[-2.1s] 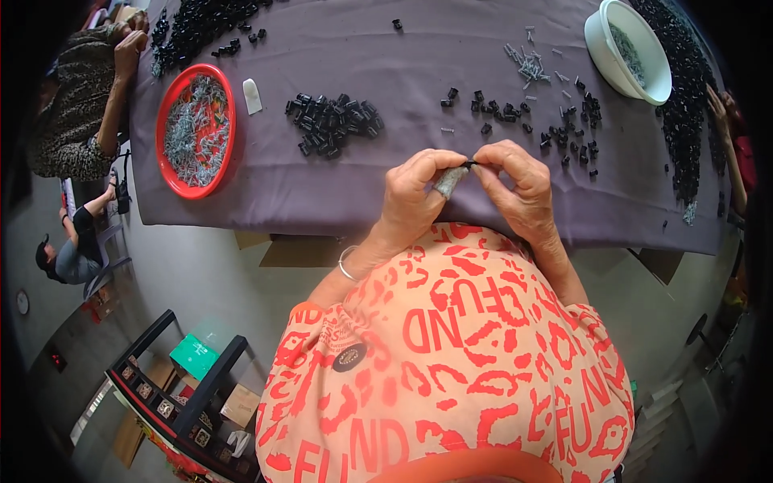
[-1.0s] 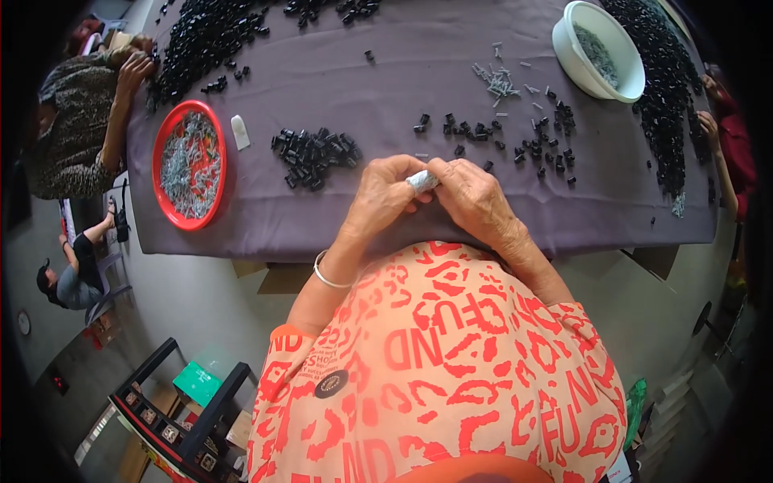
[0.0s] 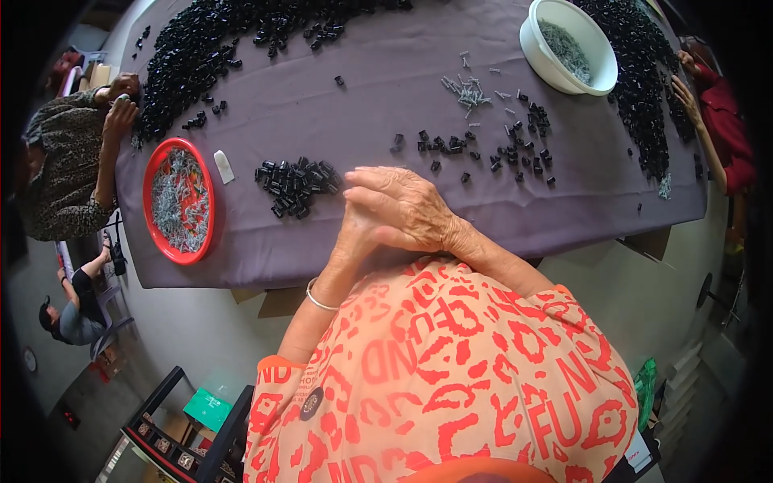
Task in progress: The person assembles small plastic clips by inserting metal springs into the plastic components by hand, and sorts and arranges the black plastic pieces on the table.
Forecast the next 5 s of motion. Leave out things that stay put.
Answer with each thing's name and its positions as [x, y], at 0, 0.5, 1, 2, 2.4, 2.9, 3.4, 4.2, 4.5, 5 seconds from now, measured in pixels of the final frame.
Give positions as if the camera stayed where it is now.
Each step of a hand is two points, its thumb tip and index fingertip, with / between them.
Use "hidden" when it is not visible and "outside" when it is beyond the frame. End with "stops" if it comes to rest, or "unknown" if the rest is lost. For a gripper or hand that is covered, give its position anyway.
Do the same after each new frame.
black plastic clip half: [395, 150] [395, 150] [397, 152] [401, 157] [402, 184] [409, 197] [411, 198] [414, 209] stops
small metal spring: hidden hidden hidden [434, 172] [421, 185] [417, 195] [416, 197] [421, 210] stops
bunch of black plastic pieces: hidden hidden hidden hidden hidden hidden hidden [319, 36] [319, 36] [292, 37]
left hand: [402, 221]/[398, 202] [355, 184]/[354, 177] [386, 162]/[387, 150] [388, 167]/[391, 150] [375, 185]/[393, 172] [385, 203]/[399, 187] [403, 201]/[401, 187] [406, 210]/[407, 205] [412, 213]/[415, 210] unknown
right hand: [369, 237]/[353, 193] [475, 132]/[475, 122] [479, 128]/[481, 122] [445, 174]/[445, 171] [431, 187]/[433, 182] [428, 196]/[432, 192] [423, 198]/[427, 194] [345, 74]/[337, 56] [310, 63]/[295, 39] [287, 61]/[274, 53]

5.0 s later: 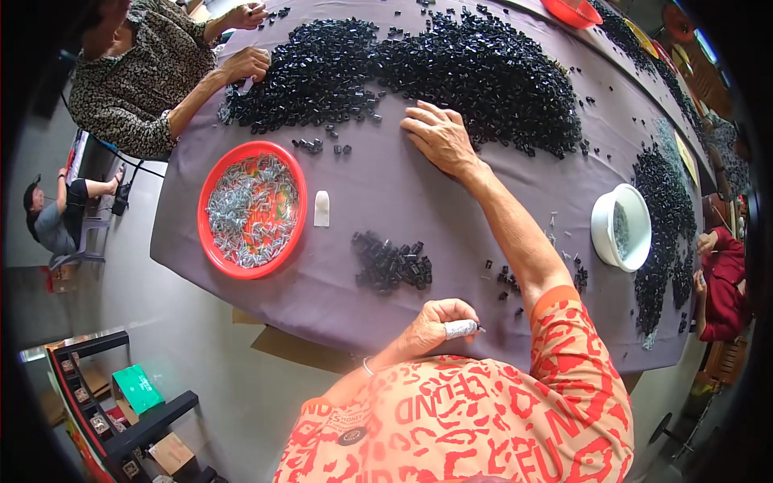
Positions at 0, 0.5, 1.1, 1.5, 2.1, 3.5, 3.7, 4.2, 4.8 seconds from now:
bunch of black plastic pieces: [431, 122] [487, 201] [488, 215] stops
black plastic clip half: hidden hidden hidden hidden [504, 277] [489, 317] [486, 318] [484, 316] [483, 305]
right hand: [410, 138]/[402, 123] [476, 225]/[466, 211] [486, 255]/[486, 246] [474, 222]/[475, 211] [507, 282]/[507, 268] [494, 324]/[495, 315] [492, 324]/[492, 316] [487, 322]/[488, 313] [486, 308]/[488, 300]

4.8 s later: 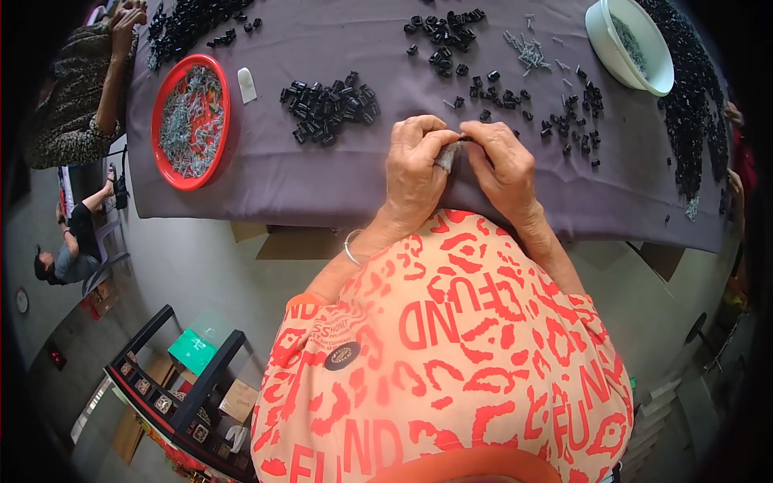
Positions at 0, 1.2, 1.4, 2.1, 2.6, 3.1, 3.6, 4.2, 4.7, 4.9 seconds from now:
small metal spring: [448, 104] [448, 104] [448, 104] [448, 104] [502, 100] [503, 127] [474, 131] [463, 141] [460, 143] [464, 138]
black plastic clip half: [458, 103] [458, 103] [458, 103] [458, 103] [458, 103] [465, 102] [466, 132] [458, 139] stops
left hand: [446, 144]/[452, 137] [444, 160]/[441, 138] [436, 156]/[427, 136] [372, 117]/[370, 95] [415, 124]/[420, 103] [455, 106]/[459, 88] [446, 130]/[455, 122] [447, 144]/[451, 135] [446, 145]/[451, 138] [441, 139]/[447, 132]
right hand: [472, 142]/[468, 128] [397, 178]/[391, 129] [401, 177]/[396, 126] [461, 107]/[457, 99] [501, 105]/[502, 102] [504, 133]/[507, 124] [483, 138]/[485, 129] [474, 148]/[474, 138] [469, 147]/[469, 138] [508, 94]/[502, 79]

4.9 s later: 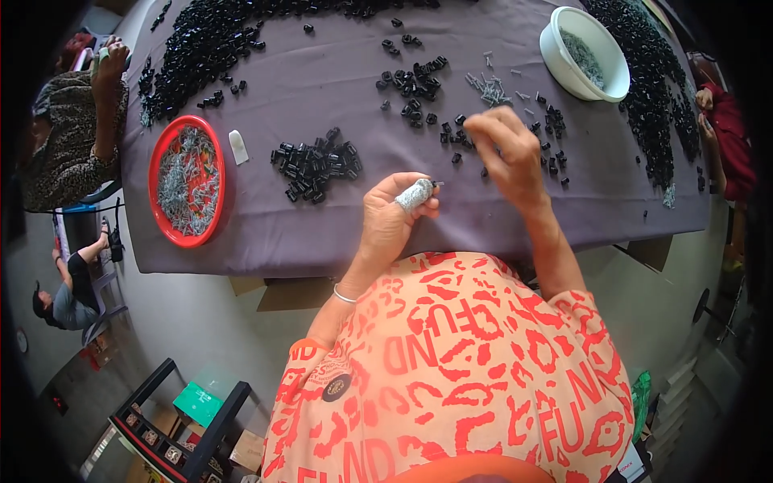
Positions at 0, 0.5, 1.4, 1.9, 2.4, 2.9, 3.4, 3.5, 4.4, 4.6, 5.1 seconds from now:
black plastic clip half: [460, 120] [456, 132] [456, 183] [455, 186] [458, 181] [464, 181] [457, 192] [456, 194] [444, 191] [442, 188] [439, 187]
right hand: [475, 135]/[468, 123] [464, 140]/[462, 127] [464, 186]/[456, 167] [461, 189]/[451, 171] [462, 186]/[458, 168] [464, 188]/[459, 171] [459, 202]/[460, 186] [459, 202]/[461, 187] [454, 198]/[452, 187] [449, 195]/[448, 187] [445, 190]/[442, 174]

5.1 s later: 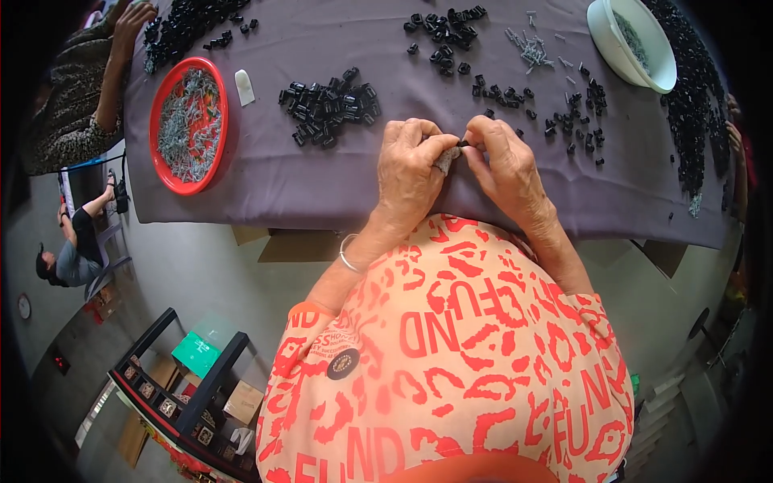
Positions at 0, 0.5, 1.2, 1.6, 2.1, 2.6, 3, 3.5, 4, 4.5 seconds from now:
small metal spring: hidden hidden hidden hidden hidden [552, 106] [537, 112] [485, 120] [471, 138] [470, 142]
black plastic clip half: [478, 80] [478, 80] [478, 80] [478, 80] [478, 80] [478, 80] [482, 85] [481, 115] [467, 136] [465, 140]
left hand: [441, 149]/[448, 137] [462, 140]/[461, 139] [443, 154]/[437, 135] [423, 136]/[425, 128] [365, 101]/[358, 85] [454, 75]/[457, 63] [464, 85]/[472, 75] [467, 117]/[466, 108] [455, 146]/[456, 129] [455, 141]/[452, 135]
right hand: [471, 146]/[471, 128] [475, 151]/[470, 124] [403, 181]/[390, 127] [537, 97]/[536, 87] [528, 73]/[527, 66] [556, 109]/[560, 104] [541, 115]/[543, 108] [499, 124]/[500, 115] [481, 143]/[482, 133] [482, 142]/[481, 132]

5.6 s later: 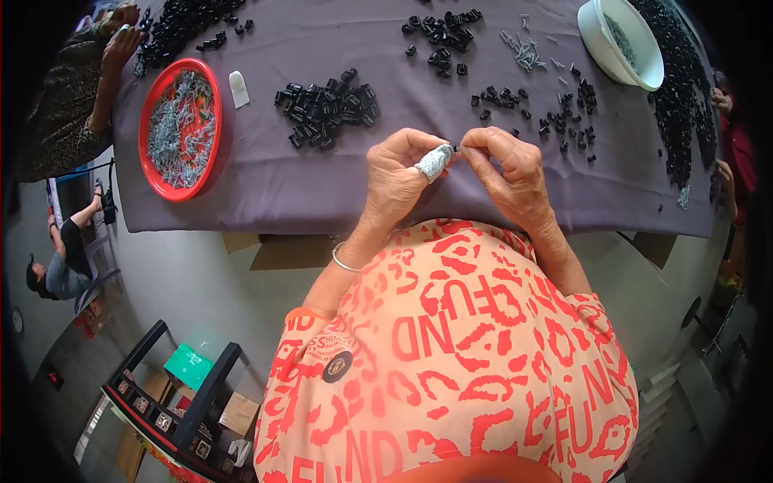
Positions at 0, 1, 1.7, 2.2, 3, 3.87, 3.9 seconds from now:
black plastic clip half: [454, 149] [444, 144] [456, 140] [463, 147] [467, 157] [464, 135] [463, 133]
black plastic clip half: [475, 100] [479, 73] [499, 124] [498, 140] [475, 154] [468, 133] [466, 132]
left hand: [446, 151]/[443, 144] [438, 147]/[435, 143] [444, 145]/[443, 140] [452, 150]/[446, 144] [460, 167]/[455, 152] [452, 145]/[461, 133] [451, 145]/[459, 131]
right hand: [468, 151]/[468, 144] [477, 79]/[480, 68] [497, 132]/[490, 114] [500, 146]/[497, 127] [482, 162]/[480, 147] [480, 140]/[475, 131] [479, 140]/[473, 130]

